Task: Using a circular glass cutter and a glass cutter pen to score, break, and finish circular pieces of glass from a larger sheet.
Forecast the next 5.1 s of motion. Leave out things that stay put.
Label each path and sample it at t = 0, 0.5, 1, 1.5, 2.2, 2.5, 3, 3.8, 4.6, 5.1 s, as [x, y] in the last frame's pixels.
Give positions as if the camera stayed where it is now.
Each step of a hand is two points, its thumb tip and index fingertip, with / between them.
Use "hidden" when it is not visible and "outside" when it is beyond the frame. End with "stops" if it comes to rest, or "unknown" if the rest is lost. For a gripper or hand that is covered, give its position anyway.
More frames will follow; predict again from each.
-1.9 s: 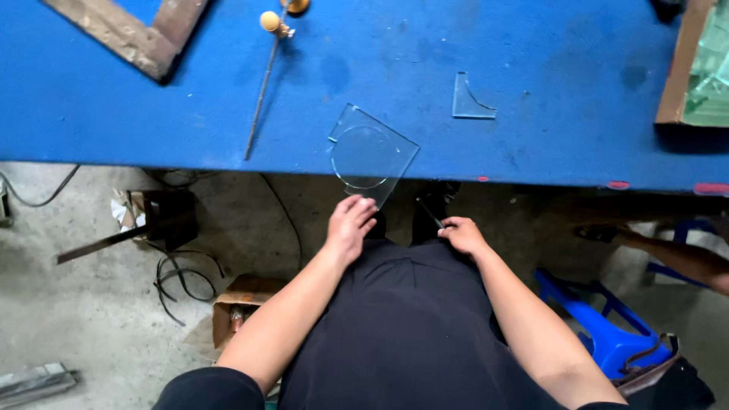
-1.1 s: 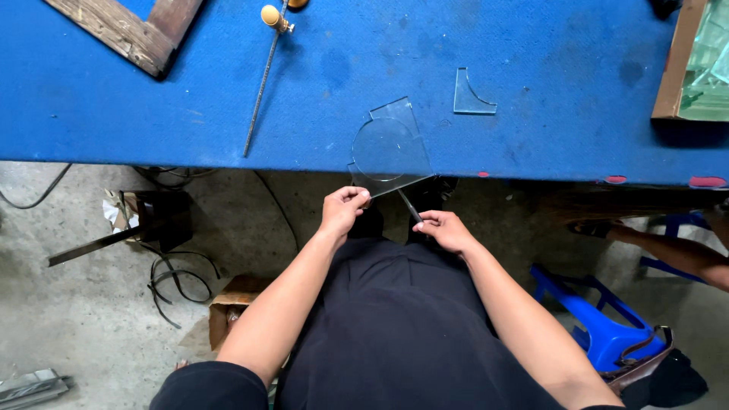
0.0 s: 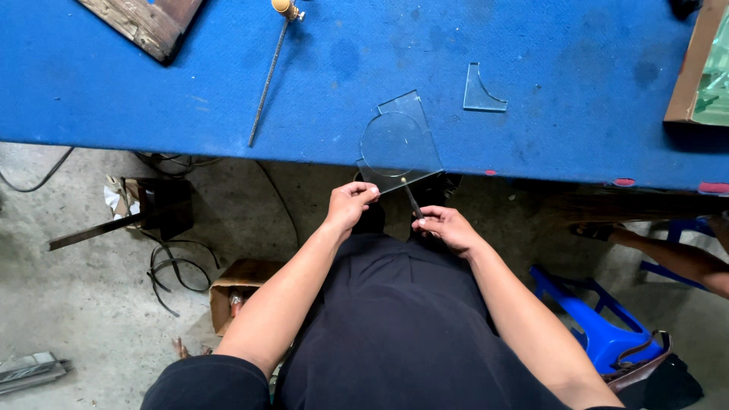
glass cutter pen: [416, 208] [416, 206] [425, 208] [426, 208] [430, 208] [425, 210] [410, 207] [403, 199] [469, 219] [497, 226]
curved glass corner offcut: hidden hidden hidden hidden hidden hidden hidden hidden [405, 221] [477, 104]
left hand: [377, 190]/[375, 186] [382, 193]/[381, 190] [389, 202]/[392, 202] [394, 203]/[397, 207] [397, 205]/[397, 205] [398, 203]/[398, 204] [399, 204]/[399, 206] [398, 204]/[398, 205] [400, 233]/[401, 236] [466, 113]/[464, 116]
right hand: [419, 224]/[415, 214] [421, 221]/[416, 212] [428, 221]/[422, 214] [428, 224]/[424, 213] [431, 222]/[426, 214] [426, 224]/[421, 215] [412, 223]/[409, 210] [405, 213]/[403, 202] [467, 228]/[466, 220] [493, 241]/[493, 236]

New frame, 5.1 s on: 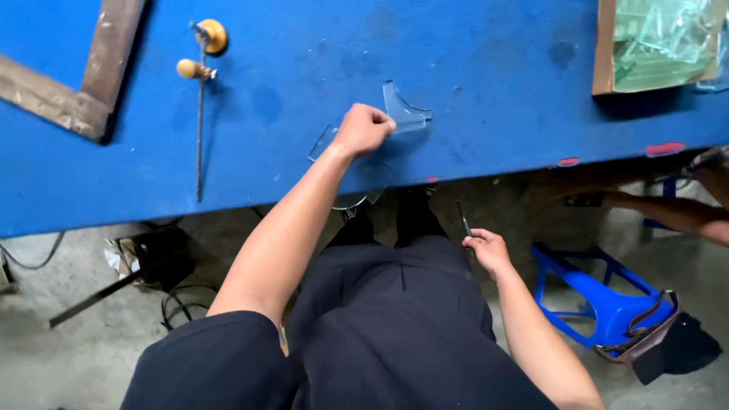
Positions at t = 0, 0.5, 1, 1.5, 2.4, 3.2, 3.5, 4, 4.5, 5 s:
scored round glass piece: [355, 180] [355, 180] [336, 173] [300, 169] [334, 173] stops
glass cutter pen: [465, 222] [470, 222] [456, 222] [451, 227] [378, 218] stops
left hand: [391, 128]/[391, 131] [374, 210]/[368, 218] [342, 201]/[327, 201] [321, 210]/[326, 207] [331, 219]/[329, 213] stops
right hand: [463, 238]/[463, 232] [469, 235]/[469, 229] [455, 238]/[456, 233] [449, 242]/[451, 236] [386, 237]/[383, 230] [383, 235]/[378, 225] stops

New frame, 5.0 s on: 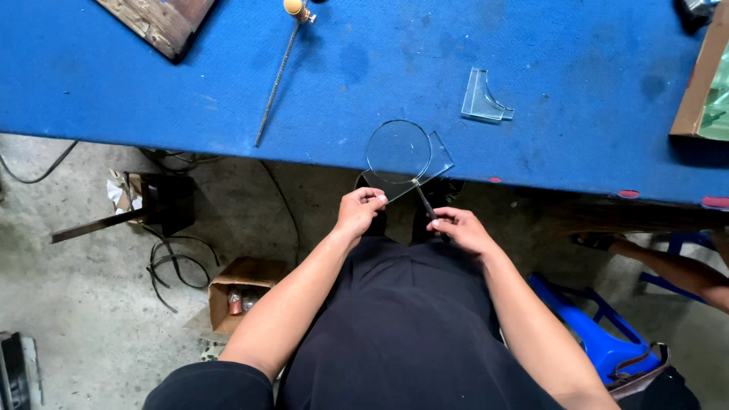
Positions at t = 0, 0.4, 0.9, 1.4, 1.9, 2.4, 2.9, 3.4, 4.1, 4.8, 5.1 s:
glass cutter pen: [428, 207] [420, 206] [411, 208] [404, 209] [403, 209] [400, 207] [413, 209] [424, 209] [502, 229] [500, 231] [482, 167]
curved glass corner offcut: hidden hidden hidden [393, 193] [392, 193] [392, 193] [391, 193] [388, 195] [456, 123] [477, 99] [477, 99]
left hand: [384, 199]/[383, 194] [384, 198]/[383, 193] [372, 191]/[367, 188] [391, 203]/[388, 201] [391, 203]/[388, 202] [391, 203]/[387, 201] [391, 203]/[387, 201] [386, 207]/[383, 205] [447, 130]/[447, 129] [446, 173]/[442, 177] [423, 190]/[421, 190]
right hand: [433, 224]/[428, 213] [424, 222]/[419, 212] [416, 223]/[412, 215] [406, 225]/[402, 213] [406, 222]/[403, 212] [404, 217]/[401, 209] [416, 223]/[412, 212] [426, 224]/[422, 214] [502, 244]/[504, 235] [509, 246]/[505, 234] [487, 182]/[488, 169]

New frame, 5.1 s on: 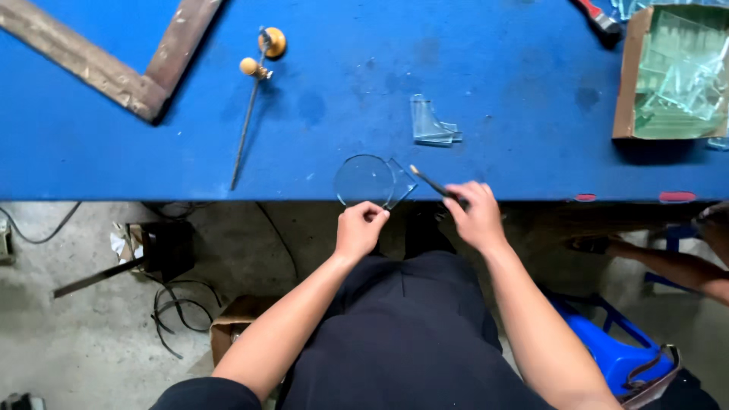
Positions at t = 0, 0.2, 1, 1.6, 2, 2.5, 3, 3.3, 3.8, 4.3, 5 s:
scored round glass piece: [364, 181] [364, 181] [360, 183] [358, 177] [344, 162] [329, 160] [350, 161] [354, 157] [337, 193] [342, 205] [347, 163]
glass cutter pen: [439, 188] [391, 146] [472, 100] stops
curved glass corner offcut: [403, 183] [403, 183] [403, 183] [402, 182] [402, 180] [426, 117] stops
left hand: [386, 215]/[385, 214] [370, 205]/[371, 205] [346, 214]/[342, 215] [353, 196]/[350, 194] [334, 175]/[329, 174] [316, 177]/[315, 174] [325, 173]/[327, 169] [328, 176]/[327, 166] [288, 178]/[295, 174] [287, 202]/[293, 200] [309, 169]/[303, 154]
right hand: [446, 201]/[445, 189] [403, 165]/[405, 155] [419, 170]/[427, 167] [397, 194]/[415, 178] [402, 184]/[414, 176] [426, 126]/[427, 132] [404, 136]/[395, 142] [379, 167]/[383, 153] [382, 192]/[381, 189] [382, 187]/[395, 187] [388, 176]/[393, 168]

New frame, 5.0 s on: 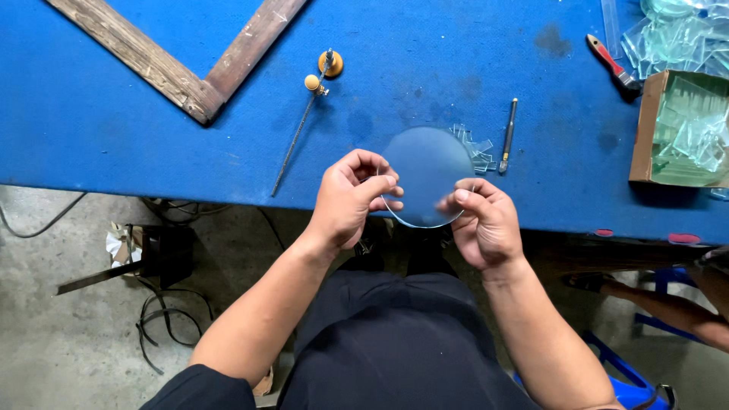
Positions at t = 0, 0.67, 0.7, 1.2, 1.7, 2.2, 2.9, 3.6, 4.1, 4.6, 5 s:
scored round glass piece: [425, 178] [399, 136] [397, 136] [401, 162] [405, 169] [406, 167] [408, 166] [410, 167] [409, 167] [408, 167] [408, 152]
glass cutter pen: [508, 137] [508, 137] [508, 137] [523, 120] [450, 182] [459, 169] [453, 173] [471, 168] [466, 167] [463, 161] [532, 134]
left hand: [395, 180]/[388, 166] [389, 159]/[379, 155] [389, 160]/[378, 157] [396, 175]/[374, 185] [396, 182]/[386, 192] [398, 178]/[391, 189] [402, 178]/[394, 188] [407, 180]/[400, 189] [407, 180]/[399, 189] [405, 179]/[400, 188] [403, 176]/[359, 150]
right hand: [456, 193]/[458, 187] [514, 128]/[523, 128] [508, 130]/[518, 131] [513, 134]/[520, 129] [447, 201]/[449, 188] [453, 187]/[457, 173] [451, 191]/[451, 179] [464, 189]/[466, 176] [459, 191]/[461, 178] [456, 189]/[458, 177] [523, 157]/[535, 150]

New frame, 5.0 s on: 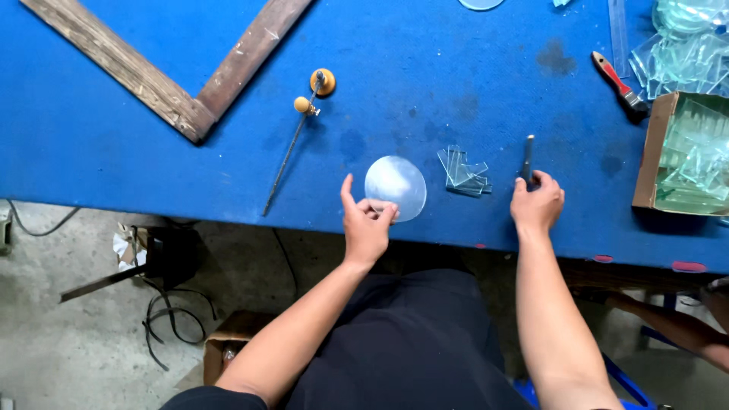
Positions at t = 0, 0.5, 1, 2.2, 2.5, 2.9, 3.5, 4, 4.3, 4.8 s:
scored round glass piece: [395, 189] [447, 154] outside outside stops
glass cutter pen: [527, 165] [546, 156] stops
square glass sheet: hidden hidden hidden outside outside outside outside [398, 35] [406, 70] [455, 196]
left hand: [393, 207]/[349, 178] [428, 170]/[400, 126] [362, 206]/[341, 198] [379, 179]/[376, 171] [438, 210]/[440, 202] [418, 182]/[418, 172] [384, 38]/[357, 4] [379, 47]/[343, 30] [390, 96]/[385, 84] [428, 221]/[429, 208]
right hand: [521, 182]/[534, 175] [466, 165]/[464, 159] outside/[514, 5] [390, 228]/[388, 209] [435, 243]/[437, 229] [435, 218]/[438, 195] [412, 66]/[445, 48] [419, 49]/[443, 56] [442, 74]/[442, 78] [491, 215]/[491, 210]

